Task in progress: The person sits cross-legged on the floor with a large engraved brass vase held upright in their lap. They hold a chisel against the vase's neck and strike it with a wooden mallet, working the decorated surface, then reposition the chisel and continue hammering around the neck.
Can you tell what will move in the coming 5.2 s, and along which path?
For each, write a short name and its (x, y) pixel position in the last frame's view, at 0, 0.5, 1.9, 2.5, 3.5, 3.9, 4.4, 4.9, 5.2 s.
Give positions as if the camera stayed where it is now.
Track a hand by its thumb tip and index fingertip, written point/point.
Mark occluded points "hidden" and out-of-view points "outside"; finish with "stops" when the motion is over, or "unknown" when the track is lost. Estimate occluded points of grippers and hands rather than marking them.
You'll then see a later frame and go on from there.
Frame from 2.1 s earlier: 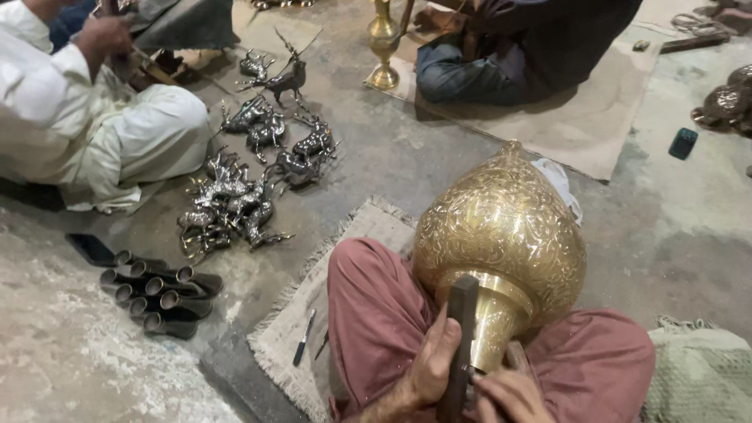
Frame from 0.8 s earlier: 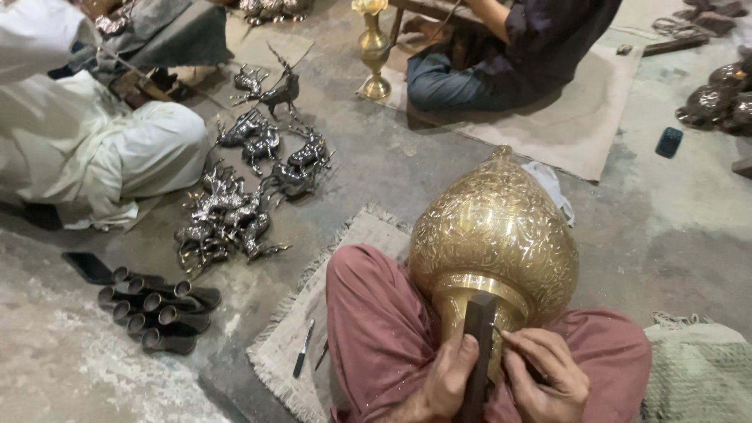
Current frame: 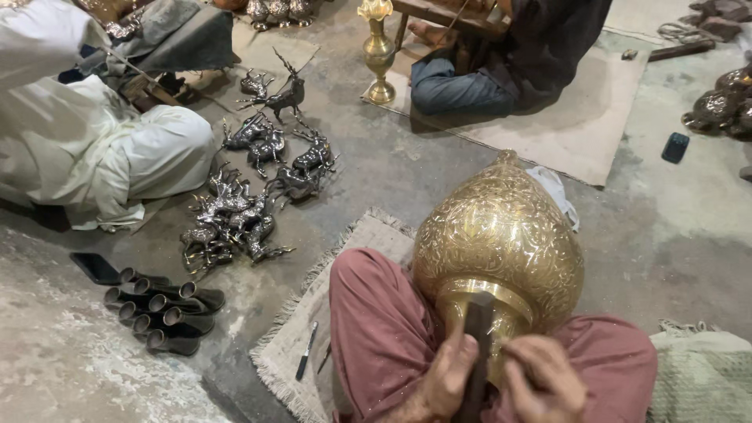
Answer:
thin metal chisel: (524, 368) (479, 379) (525, 381) (519, 384) (481, 378) (486, 381) (526, 381) (529, 371) (529, 354)
left hand: (465, 336)/(484, 326) (457, 329)/(477, 312) (464, 338)/(484, 319) (462, 333)/(481, 319) (466, 331)/(488, 324) (464, 333)/(484, 312) (472, 339)/(487, 316) (474, 338)/(492, 325) (475, 337)/(494, 322)
right hand: (508, 367)/(510, 350) (489, 386)/(487, 368) (502, 376)/(508, 361) (502, 370)/(507, 356) (495, 384)/(495, 370) (508, 373)/(504, 365) (506, 370)/(510, 353) (511, 366)/(514, 354) (515, 365)/(517, 352)

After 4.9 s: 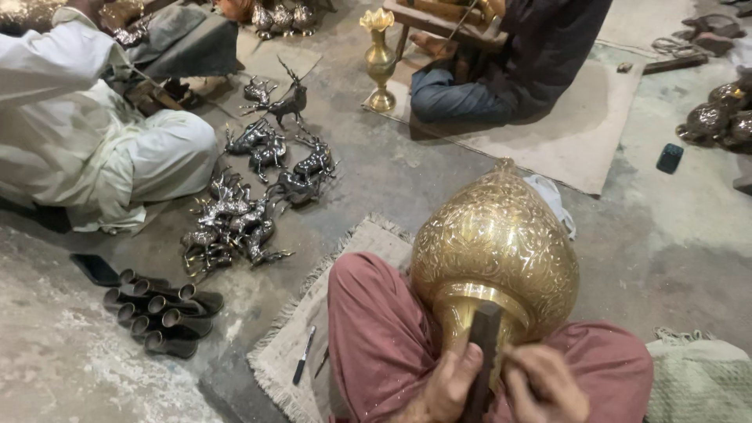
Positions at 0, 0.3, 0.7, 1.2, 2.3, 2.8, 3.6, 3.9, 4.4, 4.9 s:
dark wooden mallet stick: (479, 361) (482, 357) (481, 359) (465, 353) (466, 355) (461, 353) (468, 358) (458, 354) (472, 362) (472, 359)
thin metal chisel: (525, 377) (525, 361) (523, 356) (501, 393) (505, 393) (483, 385) (505, 396) (480, 387) (519, 379) (519, 386)
right hand: (507, 372)/(510, 361) (511, 371)/(513, 359) (510, 369)/(515, 353) (497, 381)/(494, 366) (493, 374)/(495, 365) (496, 383)/(494, 368) (499, 383)/(501, 366) (487, 387)/(491, 373) (504, 374)/(506, 359) (499, 376)/(499, 359)

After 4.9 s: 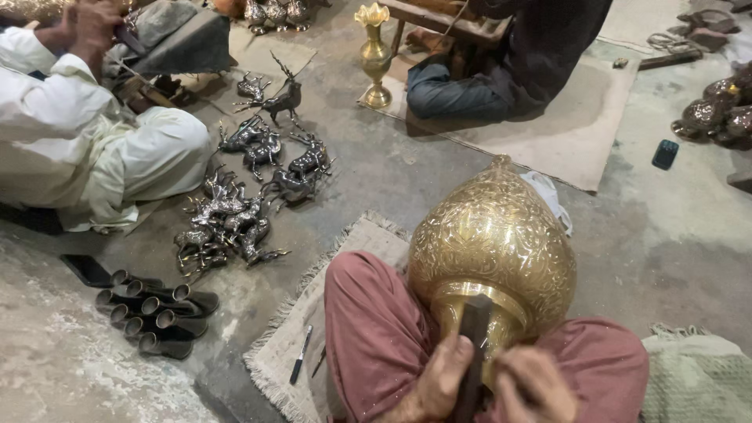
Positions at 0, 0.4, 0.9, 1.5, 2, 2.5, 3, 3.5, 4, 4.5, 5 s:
thin metal chisel: (517, 383) (501, 391) (489, 391) (498, 391) (499, 396) (517, 351) (499, 402) (502, 396) (522, 359) (491, 404) (506, 394)
left hand: (462, 337)/(483, 326) (461, 333)/(481, 324) (457, 331)/(477, 326) (458, 334)/(478, 320) (457, 332)/(479, 328) (458, 334)/(481, 348) (454, 337)/(475, 327) (454, 333)/(476, 332) (466, 339)/(486, 351) (457, 336)/(478, 333) (458, 339)/(478, 348)
right hand: (497, 373)/(497, 357) (490, 378)/(494, 369) (494, 383)/(495, 367) (495, 374)/(499, 363) (494, 375)/(495, 364) (497, 362)/(500, 346) (490, 377)/(493, 365) (471, 388)/(483, 376) (501, 368)/(505, 350) (487, 385)/(489, 369) (489, 383)/(493, 368)

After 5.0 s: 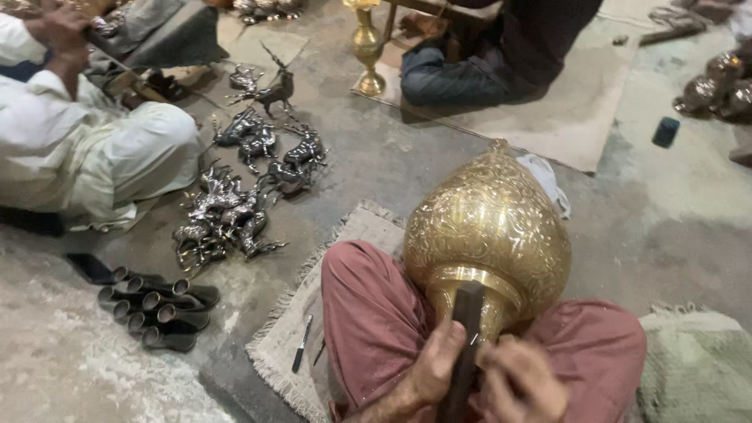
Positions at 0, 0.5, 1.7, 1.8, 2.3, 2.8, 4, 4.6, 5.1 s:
thin metal chisel: (505, 376) (517, 361) (483, 372) (487, 372) (513, 342) (488, 375) (487, 387) (507, 371) (484, 389)
left hand: (455, 323)/(476, 332) (460, 325)/(480, 335) (454, 319)/(477, 321) (452, 321)/(473, 312) (460, 326)/(479, 333) (452, 319)/(475, 326) (446, 323)/(470, 323) (454, 325)/(473, 312) (448, 322)/(469, 319)
right hand: (489, 365)/(492, 351) (497, 357)/(502, 342) (484, 367)/(486, 353) (490, 362)/(491, 350) (495, 350)/(498, 334) (486, 365)/(486, 351) (484, 366)/(484, 349) (486, 359)/(489, 345) (482, 376)/(485, 358)

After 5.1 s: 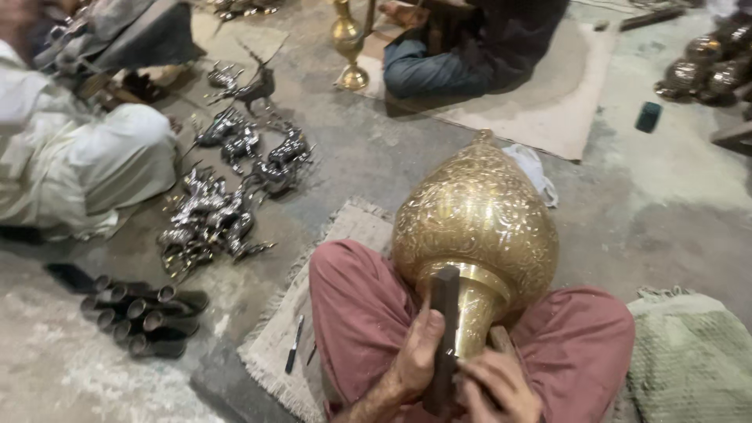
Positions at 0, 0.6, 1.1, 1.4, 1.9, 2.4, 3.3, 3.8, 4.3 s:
dark wooden mallet stick: (442, 337) (461, 342) (447, 334) (453, 336) (456, 337) (471, 337) (447, 326) (460, 343) (463, 339)
thin metal chisel: (476, 381) (506, 359) (473, 369) (483, 373) (492, 371) (514, 334) (464, 356) (505, 357) (512, 347)
left hand: (438, 317)/(460, 312) (451, 317)/(473, 332) (443, 315)/(465, 312) (453, 315)/(475, 326) (452, 315)/(471, 318) (458, 320)/(476, 312) (445, 312)/(464, 303) (454, 319)/(470, 327) (452, 319)/(469, 309)
right hand: (474, 368)/(476, 350) (487, 354)/(489, 338) (477, 363)/(477, 347) (482, 365)/(480, 351) (484, 358)/(482, 343) (500, 343)/(503, 328) (475, 356)/(475, 343) (486, 353)/(488, 349) (488, 343)/(491, 329)

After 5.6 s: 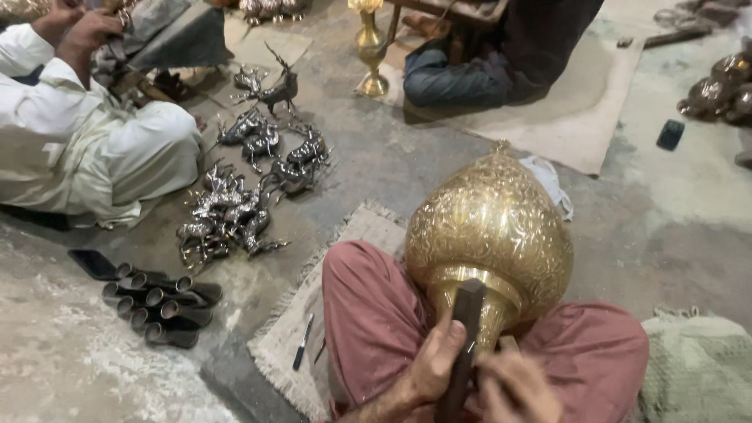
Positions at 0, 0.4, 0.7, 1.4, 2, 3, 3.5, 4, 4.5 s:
dark wooden mallet stick: (462, 348) (466, 350) (458, 345) (452, 340) (475, 352) (468, 352) (471, 349) (452, 335) (464, 349)
thin metal chisel: (499, 383) (511, 381) (489, 386) (474, 373) (522, 356) (515, 376) (518, 360) (472, 371) (511, 365)
left hand: (458, 326)/(478, 322) (460, 327)/(479, 324) (457, 323)/(475, 340) (452, 320)/(474, 321) (467, 328)/(487, 336) (462, 327)/(482, 320) (462, 324)/(484, 335) (445, 318)/(470, 317) (458, 323)/(475, 334)
right hand: (492, 364)/(493, 349) (497, 366)/(504, 354) (487, 370)/(488, 356) (478, 375)/(479, 359) (504, 355)/(508, 339) (478, 385)/(487, 375) (496, 357)/(500, 343) (478, 363)/(480, 349) (494, 356)/(499, 343)

